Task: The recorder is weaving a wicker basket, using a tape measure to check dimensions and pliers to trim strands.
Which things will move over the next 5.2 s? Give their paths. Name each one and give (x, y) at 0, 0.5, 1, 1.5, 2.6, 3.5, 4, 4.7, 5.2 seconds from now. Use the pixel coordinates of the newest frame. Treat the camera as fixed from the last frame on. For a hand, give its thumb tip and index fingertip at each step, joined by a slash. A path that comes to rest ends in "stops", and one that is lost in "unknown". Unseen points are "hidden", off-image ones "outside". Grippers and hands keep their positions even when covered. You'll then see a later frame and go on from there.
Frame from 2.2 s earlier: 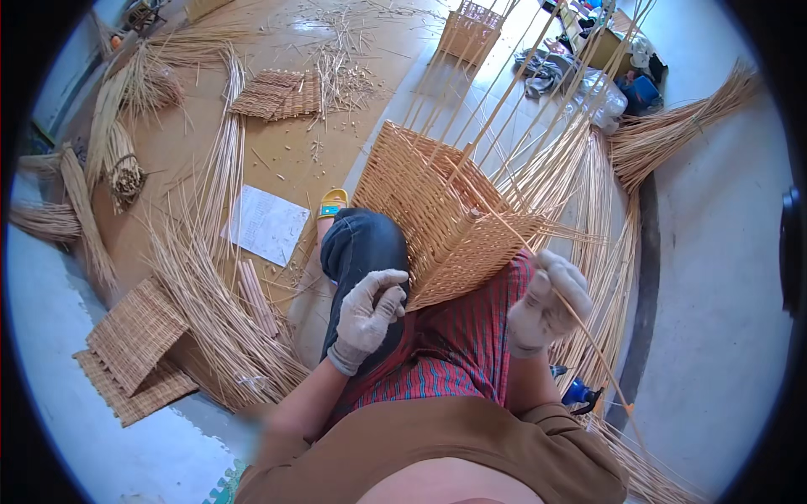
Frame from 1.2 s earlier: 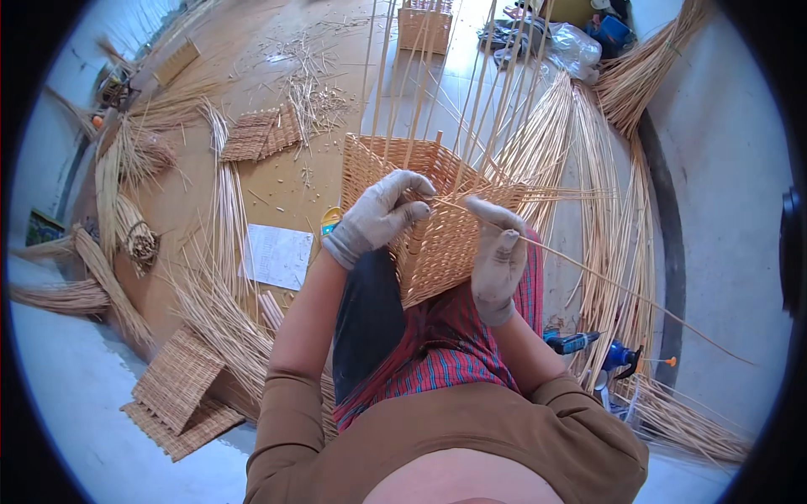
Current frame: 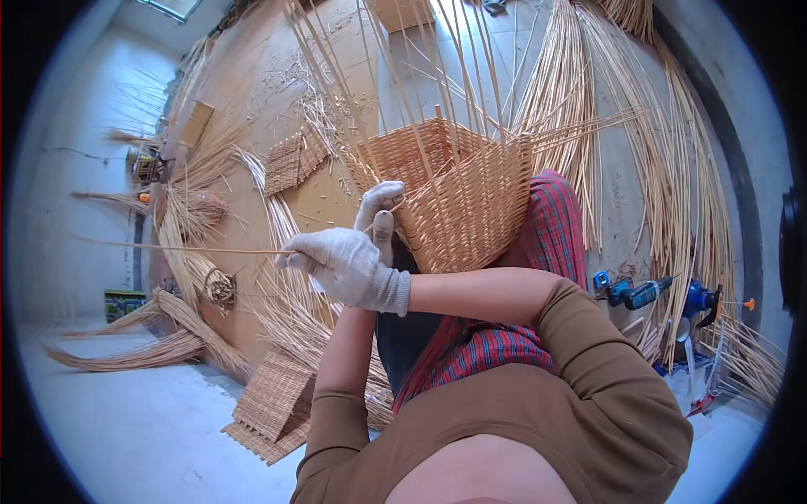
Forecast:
unfinished wicker basket: (448, 192) (448, 200) (446, 200) (437, 199) (445, 203) (406, 194) (390, 199) (406, 187) (445, 199)
blue and white tape measure: hidden hidden hidden hidden hidden (594, 279) (593, 279) (595, 260) (598, 231)
left hand: (388, 218)/(398, 189) (374, 181)/(373, 173) (400, 196)/(402, 164) (385, 202)/(410, 172) (447, 134)/(441, 124) (346, 152)/(349, 121) (360, 135)/(353, 109) (391, 116)/(390, 84) (461, 165)/(434, 126)
right hand: (291, 262)/(290, 258) (293, 151)/(286, 151) (480, 129)/(469, 135) (497, 139)/(493, 132) (549, 173)/(544, 157) (569, 289)/(573, 282) (579, 273)/(581, 264) (568, 288)/(569, 287) (579, 230)/(582, 215)

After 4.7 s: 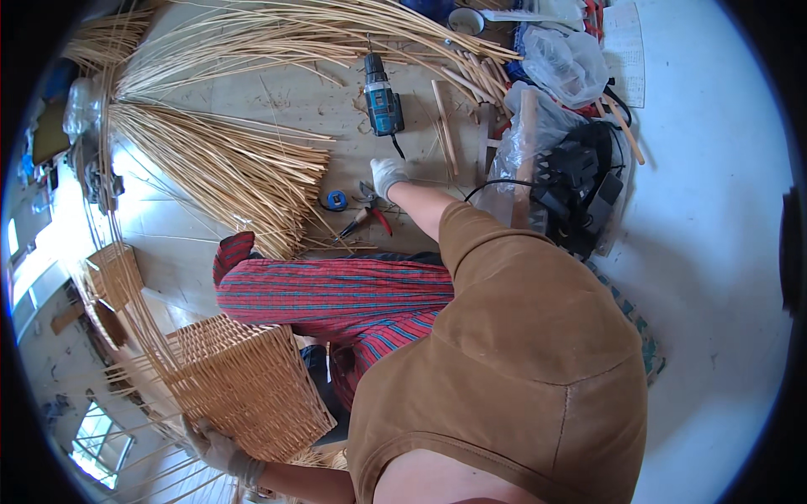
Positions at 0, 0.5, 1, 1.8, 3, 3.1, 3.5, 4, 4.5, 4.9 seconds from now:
unfinished wicker basket: (246, 384) (244, 392) (242, 402) (242, 402) (243, 353) (242, 353) (240, 357) (241, 362) stops
blue and white tape measure: (319, 192) (247, 279) (301, 373) (304, 388) (331, 330) (331, 331) (328, 335) (345, 390) (345, 385) (330, 377)
left hand: (198, 420)/(179, 414) (213, 424)/(196, 421) (286, 374)/(280, 366) (285, 403)/(293, 408) (220, 418)/(212, 426) (221, 418)/(212, 428) (221, 422)/(213, 425) (222, 426)/(215, 428) (219, 425)/(213, 426) (220, 422)/(211, 421)
right hand: (377, 174)/(377, 169) (250, 292)/(244, 264) (308, 374)/(292, 360) (306, 390)/(301, 374) (300, 336)/(325, 330) (300, 336)/(325, 330) (297, 341)/(322, 334) (320, 400)/(344, 390) (321, 390)/(343, 385) (303, 375)/(323, 375)

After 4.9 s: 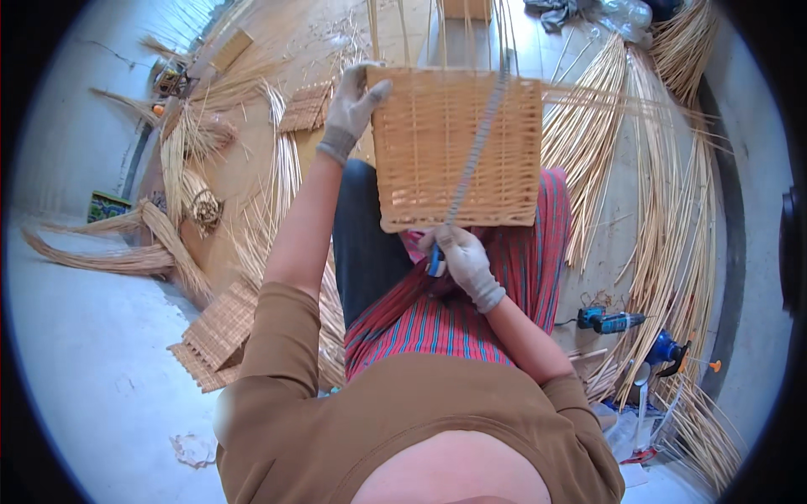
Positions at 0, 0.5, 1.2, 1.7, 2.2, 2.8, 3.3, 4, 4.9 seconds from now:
unfinished wicker basket: (456, 149) (464, 162) (267, 121) (267, 121) (456, 153) (459, 142) (473, 150) (472, 149) (463, 174)
blue and white tape measure: (435, 261) (459, 261) (444, 271) (448, 269) (458, 269) (445, 268) (422, 250) (417, 251) (441, 273)
left hand: (388, 85)/(378, 67) (464, 170)/(448, 128) (196, 258)/(147, 286) (249, 259)/(243, 263) (451, 188)/(434, 155) (476, 141)/(468, 122) (458, 141)/(465, 123) (451, 137)/(469, 108) (420, 133)/(422, 135)
right hand: (440, 228)/(426, 247) (469, 233)/(453, 243) (454, 241)/(438, 256) (462, 239)/(443, 256) (466, 244)/(450, 258) (449, 232)/(437, 242) (426, 212)/(417, 221) (423, 226)/(414, 235) (446, 245)/(432, 256)

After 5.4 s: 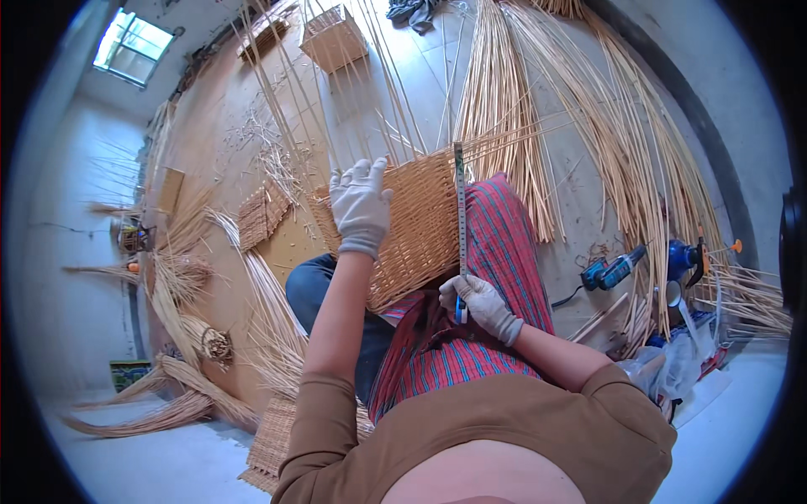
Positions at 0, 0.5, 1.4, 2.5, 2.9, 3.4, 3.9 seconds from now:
unfinished wicker basket: (397, 227) (378, 235) (320, 270) (335, 254) (461, 251) stops
blue and white tape measure: (462, 310) (462, 307) (448, 338) (450, 333) (464, 328) (484, 325) (483, 327)
left hand: (387, 190)/(378, 159) (341, 212)/(329, 191) (299, 213)/(287, 210) (294, 245)/(288, 256) (458, 305)/(470, 290) (493, 265)/(510, 283) (496, 277)/(516, 290)
right hand: (458, 279)/(445, 290) (456, 279)/(442, 288) (433, 316)/(425, 325) (436, 306)/(427, 317) (465, 322)/(455, 334) (663, 376)/(663, 383) (610, 439)/(607, 452)

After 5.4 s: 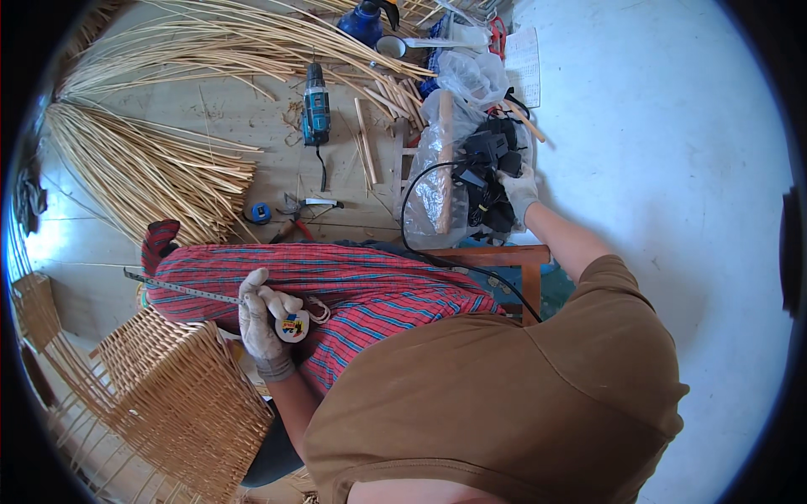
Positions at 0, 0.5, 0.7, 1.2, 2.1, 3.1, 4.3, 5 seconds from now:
unfinished wicker basket: (183, 397) (183, 397) (183, 397) (183, 397) (183, 397) (183, 397) (207, 484) (207, 434)
blue and white tape measure: (293, 325) (293, 326) (292, 325) (291, 326) (292, 326) (295, 326) (270, 323) (183, 396)
left hand: (246, 295)/(263, 267) (247, 297)/(263, 269) (248, 297)/(263, 269) (249, 298)/(263, 269) (249, 296)/(263, 267) (245, 301)/(264, 269) (153, 447)/(141, 471) (140, 427)/(125, 418)
right hand: (496, 174)/(516, 165) (496, 173)/(518, 164) (496, 173)/(520, 166) (495, 173)/(513, 166) (510, 154)/(515, 153) (532, 169)/(535, 176) (240, 331)/(246, 331) (151, 408)/(162, 402)

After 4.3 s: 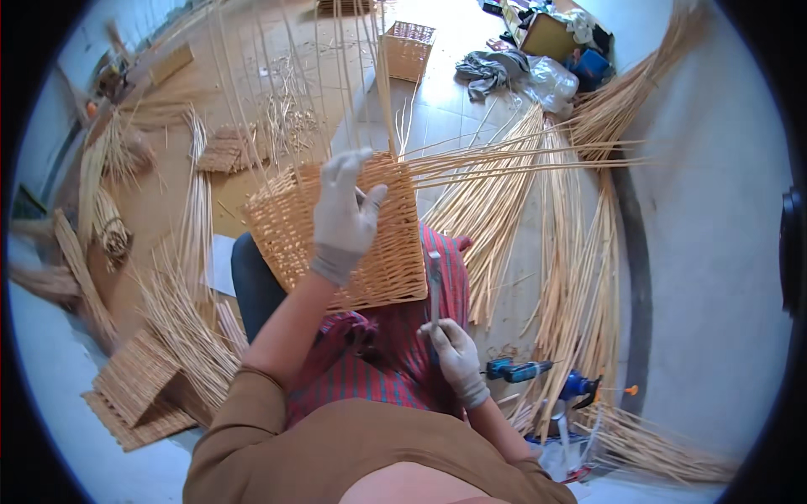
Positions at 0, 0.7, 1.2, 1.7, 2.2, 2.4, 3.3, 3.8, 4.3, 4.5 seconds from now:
unfinished wicker basket: (343, 233) (339, 237) (344, 238) (344, 227) (350, 214) (347, 210) (350, 234) (354, 227) (352, 210) (364, 213)
blue and white tape measure: (435, 352) (408, 266) (413, 203) (407, 266) (406, 292) (413, 302) (429, 342) (459, 206) (431, 275) (428, 280)
left hand: (380, 190)/(370, 154) (361, 166)/(378, 157) (364, 176)/(388, 156) (373, 157)/(376, 126) (368, 140)/(385, 129) (354, 144)/(384, 125) (379, 160)/(379, 156) (221, 165)/(237, 170) (262, 171)/(266, 155) (238, 191)/(269, 180)
right hand: (435, 327)/(426, 328) (421, 225)/(410, 233) (422, 160)/(427, 164) (409, 225)/(405, 241) (409, 255)/(403, 274) (413, 269)/(411, 285) (432, 307)/(415, 313) (471, 172)/(448, 192) (453, 242)/(430, 233) (446, 253)/(435, 237)

